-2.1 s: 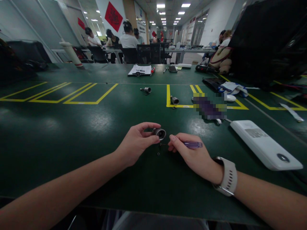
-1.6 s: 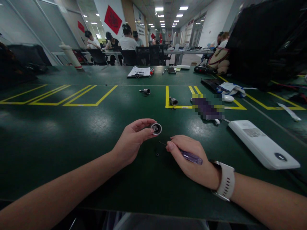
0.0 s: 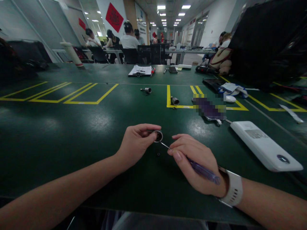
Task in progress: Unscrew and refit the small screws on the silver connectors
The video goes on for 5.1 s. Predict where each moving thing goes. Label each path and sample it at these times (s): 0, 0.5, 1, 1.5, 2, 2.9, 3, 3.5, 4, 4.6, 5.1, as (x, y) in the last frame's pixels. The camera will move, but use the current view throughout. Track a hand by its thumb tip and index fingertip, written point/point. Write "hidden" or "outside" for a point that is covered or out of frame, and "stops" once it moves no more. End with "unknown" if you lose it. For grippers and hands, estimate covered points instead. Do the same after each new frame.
silver cylindrical connector: (157, 136) (153, 126) (155, 127) (163, 135) (161, 138) (154, 125) (150, 122) (146, 112) (148, 116) (148, 119) (147, 119)
purple-handled screwdriver: (192, 164) (185, 146) (182, 165) (184, 167) (179, 174) (188, 159) (188, 147) (170, 113) (166, 122) stops
small dark ring-shaped screw: (159, 154) (159, 154) (161, 142) (162, 138) hidden hidden hidden hidden hidden hidden hidden
left hand: (161, 133)/(162, 128) (156, 129)/(154, 120) (159, 130)/(156, 120) (163, 140)/(163, 128) (161, 138)/(164, 133) (159, 135)/(160, 119) (156, 130)/(157, 114) (155, 115)/(148, 109) (152, 117)/(150, 118) (149, 119)/(150, 120) (149, 119)/(150, 119)
right hand: (174, 153)/(168, 160) (168, 141)/(169, 155) (168, 156)/(167, 164) (168, 157)/(165, 159) (163, 159)/(163, 163) (170, 153)/(166, 151) (170, 142)/(170, 143) (164, 110)/(163, 112) (157, 120)/(153, 122) (163, 116)/(158, 120) (162, 117)/(157, 121)

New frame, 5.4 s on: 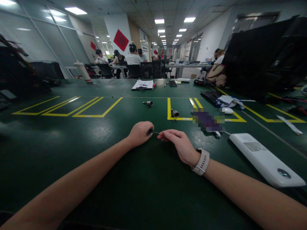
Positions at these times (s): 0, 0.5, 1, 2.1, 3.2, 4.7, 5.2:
purple-handled screwdriver: (167, 135) (167, 135) (166, 135) (167, 131) (167, 128) stops
right hand: (164, 132)/(159, 135) (163, 134)/(158, 135) (163, 132)/(158, 135) (158, 127)/(159, 135) (162, 123)/(160, 129) (161, 122)/(160, 129) (163, 123)/(162, 130)

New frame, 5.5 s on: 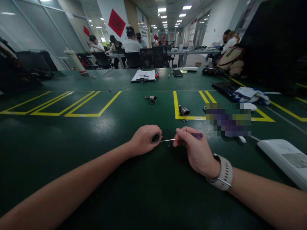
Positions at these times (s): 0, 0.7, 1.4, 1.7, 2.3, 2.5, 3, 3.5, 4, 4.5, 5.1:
purple-handled screwdriver: (185, 137) (183, 146) (183, 147) (181, 138) (181, 138) (179, 137) (180, 136) (181, 141) (180, 136) (181, 134) (185, 134)
right hand: (176, 129)/(175, 140) (173, 140)/(169, 148) (173, 141)/(169, 149) (175, 133)/(169, 140) (175, 132)/(169, 141) (175, 130)/(170, 139) (174, 129)/(170, 138) (170, 135)/(167, 146) (174, 128)/(170, 136) (179, 126)/(177, 136) (178, 127)/(177, 139)

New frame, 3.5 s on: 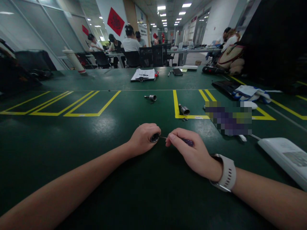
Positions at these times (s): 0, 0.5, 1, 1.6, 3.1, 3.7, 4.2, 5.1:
purple-handled screwdriver: (181, 141) (180, 135) (181, 134) (185, 134) (180, 142) (179, 137) (182, 137) (180, 134)
right hand: (170, 134)/(167, 145) (174, 127)/(170, 135) (179, 125)/(177, 135) (177, 126)/(177, 138) (168, 136)/(166, 147) (174, 128)/(172, 138) (172, 133)/(170, 146) (175, 126)/(172, 136)

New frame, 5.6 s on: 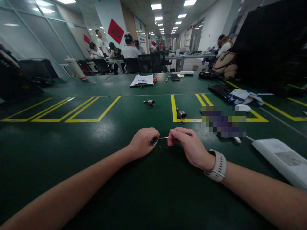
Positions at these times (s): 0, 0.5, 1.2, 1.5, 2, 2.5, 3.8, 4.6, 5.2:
silver cylindrical connector: (154, 141) (155, 142) (155, 142) (145, 129) (136, 120) (145, 122) (160, 139) (160, 144) (156, 131)
purple-handled screwdriver: (178, 137) (177, 141) (181, 133) (177, 131) (158, 135) (177, 158) (190, 170) (185, 177) (190, 154)
left hand: (156, 140)/(157, 141) (156, 140)/(157, 143) (156, 139)/(156, 142) (155, 130)/(148, 129) (148, 120)/(139, 120) (154, 125)/(150, 118) (164, 145)/(165, 131) (165, 145)/(166, 137) (162, 137)/(157, 126)
right hand: (171, 130)/(169, 141) (168, 135)/(167, 147) (176, 125)/(178, 136) (171, 130)/(168, 129) (154, 139)/(149, 138) (173, 164)/(163, 152) (178, 167)/(172, 164) (171, 169)/(165, 168) (176, 149)/(178, 161)

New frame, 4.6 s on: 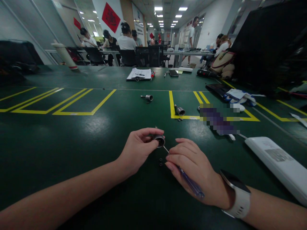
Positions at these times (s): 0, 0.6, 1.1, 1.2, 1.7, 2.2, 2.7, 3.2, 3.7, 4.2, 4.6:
silver cylindrical connector: (159, 141) (155, 127) (157, 128) (158, 128) (162, 136) (161, 141) (160, 143) (157, 131) (157, 130) (161, 136) (164, 140)
purple-handled screwdriver: (184, 173) (189, 150) (187, 167) (184, 170) (191, 169) (186, 171) (185, 176) (189, 153) (184, 174) (192, 167) (189, 167)
small dark ring-shaped screw: (161, 160) (161, 160) (168, 162) (166, 156) (166, 140) hidden hidden hidden hidden hidden hidden
small dark ring-shaped screw: (161, 165) (161, 165) (161, 165) (161, 165) (161, 165) (161, 165) (161, 165) (161, 165) (162, 160) (164, 137) hidden
left hand: (164, 141)/(165, 133) (160, 133)/(155, 122) (161, 131)/(157, 122) (161, 132)/(158, 123) (166, 142)/(165, 129) (165, 144)/(167, 133) (164, 143)/(168, 135) (161, 137)/(158, 125) (162, 132)/(157, 125) (163, 139)/(162, 128) (166, 143)/(165, 134)
right hand: (170, 166)/(164, 164) (175, 145)/(176, 158) (172, 160)/(182, 175) (172, 165)/(178, 176) (178, 161)/(174, 162) (172, 162)/(169, 163) (170, 165)/(168, 167) (174, 149)/(176, 163) (170, 166)/(174, 178) (180, 161)/(174, 163) (176, 160)/(171, 162)

